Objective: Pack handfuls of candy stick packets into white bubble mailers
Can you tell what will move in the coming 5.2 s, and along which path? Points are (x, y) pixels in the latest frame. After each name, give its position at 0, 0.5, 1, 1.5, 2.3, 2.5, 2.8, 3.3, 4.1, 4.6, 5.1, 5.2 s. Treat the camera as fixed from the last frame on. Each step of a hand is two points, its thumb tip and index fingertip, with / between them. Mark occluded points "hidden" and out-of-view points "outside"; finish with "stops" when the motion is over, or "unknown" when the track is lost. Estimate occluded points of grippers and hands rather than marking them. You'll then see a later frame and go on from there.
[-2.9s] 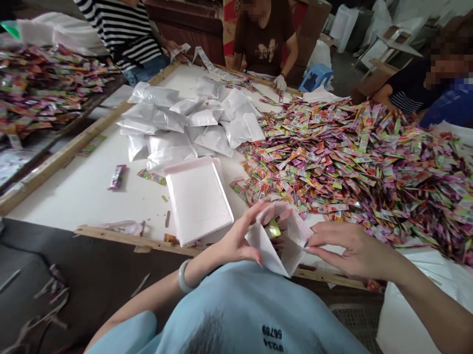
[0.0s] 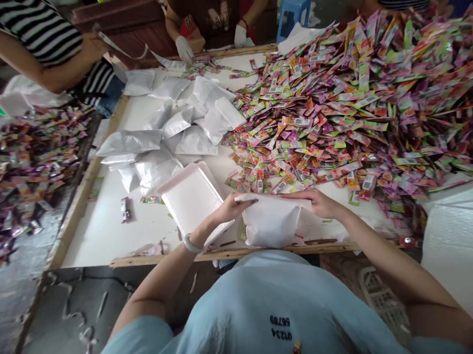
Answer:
white bubble mailer: (272, 220) (271, 221) (261, 222) hidden hidden hidden hidden hidden hidden hidden hidden hidden
bunch of candy stick packets: hidden hidden hidden hidden (269, 195) (270, 212) (264, 223) (268, 224) (257, 222) (258, 219) (264, 214) (262, 214)
left hand: (258, 204)/(259, 206) (258, 207)/(252, 192) (243, 188)/(226, 172) (249, 180)/(246, 172) (274, 198)/(268, 190) (280, 206)/(276, 201) (269, 212)/(268, 208) (281, 221)/(274, 213) (269, 220)/(265, 222) (271, 215)/(265, 217) (273, 212)/(268, 209) (273, 212)/(267, 211)
right hand: (293, 204)/(282, 203) (290, 215)/(283, 205) (280, 194)/(268, 194) (288, 187)/(278, 176) (280, 203)/(278, 198) (283, 208)/(276, 205) (303, 193)/(293, 192) (295, 208)/(286, 203) (317, 212)/(315, 210) (289, 198)/(293, 196) (296, 211)/(294, 208) (295, 212)/(293, 210)

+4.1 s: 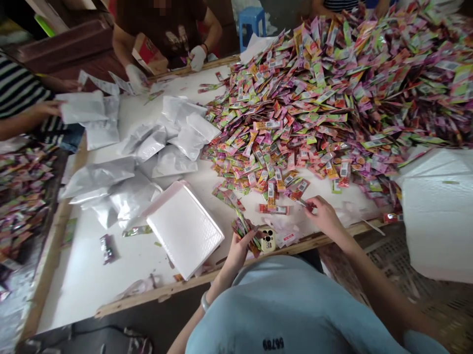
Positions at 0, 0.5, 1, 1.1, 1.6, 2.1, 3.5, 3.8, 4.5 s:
bunch of candy stick packets: (247, 234) (248, 230) (253, 224) (251, 224) (254, 223) (263, 224) (255, 227) (257, 221) (252, 229)
left hand: (257, 229)/(255, 231) (258, 224)/(255, 226) (260, 220)/(257, 217) (260, 220)/(256, 219) (263, 223)/(260, 219) (273, 229)/(267, 220) (263, 226)/(260, 225) unknown
right hand: (305, 210)/(303, 208) (276, 201)/(279, 198) (286, 213)/(283, 210) (284, 214)/(282, 213) (289, 192)/(279, 183) (273, 217)/(271, 223) (284, 190)/(286, 187) (263, 231)/(256, 224) (317, 144)/(326, 135)

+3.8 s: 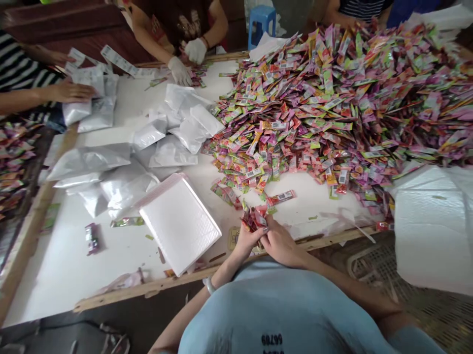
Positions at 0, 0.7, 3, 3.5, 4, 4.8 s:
bunch of candy stick packets: (255, 220) (250, 228) (256, 225) (274, 220) (269, 224) (267, 227)
right hand: (260, 231)/(254, 224) (319, 150)/(328, 141) (347, 183)/(347, 186) (301, 206)/(298, 206) (304, 220)/(300, 204) (360, 189)/(359, 183)

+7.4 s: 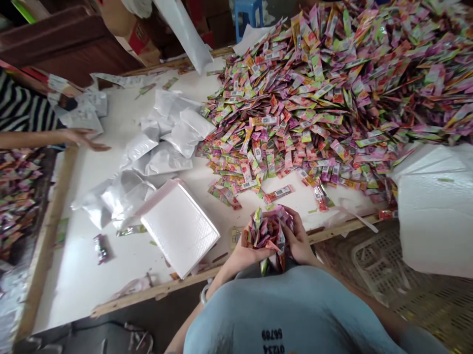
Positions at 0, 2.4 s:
white bubble mailer: (179, 226) (186, 234)
bunch of candy stick packets: (269, 233) (287, 209)
left hand: (282, 254)/(272, 228) (168, 223)/(158, 217)
right hand: (281, 222)/(280, 208) (294, 224)/(292, 204)

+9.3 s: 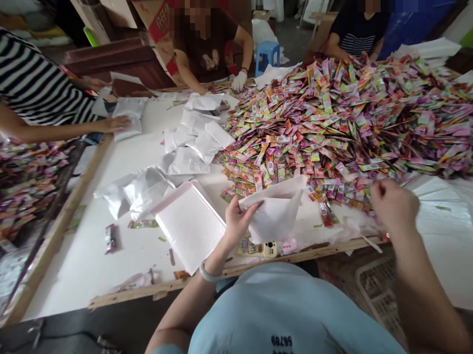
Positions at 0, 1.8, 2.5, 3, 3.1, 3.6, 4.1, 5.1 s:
white bubble mailer: (275, 211) (168, 144) (158, 156) (158, 156) (158, 156) hidden hidden hidden
bunch of candy stick packets: hidden hidden (276, 203) (254, 234) (254, 235) (257, 239) (253, 243) (249, 240)
left hand: (260, 202)/(251, 206) (215, 193)/(212, 185) (286, 205)/(287, 200) (259, 223)/(258, 224) (257, 223)/(258, 224) (268, 232)/(266, 229) (262, 237)/(262, 236) (257, 227)/(254, 230)
right hand: (375, 182)/(373, 195) (322, 213)/(332, 211) (308, 203)/(317, 209) (276, 209)/(279, 207) (277, 210)/(280, 208) (252, 198)/(248, 192) (267, 223)/(262, 205) (276, 230)/(270, 224)

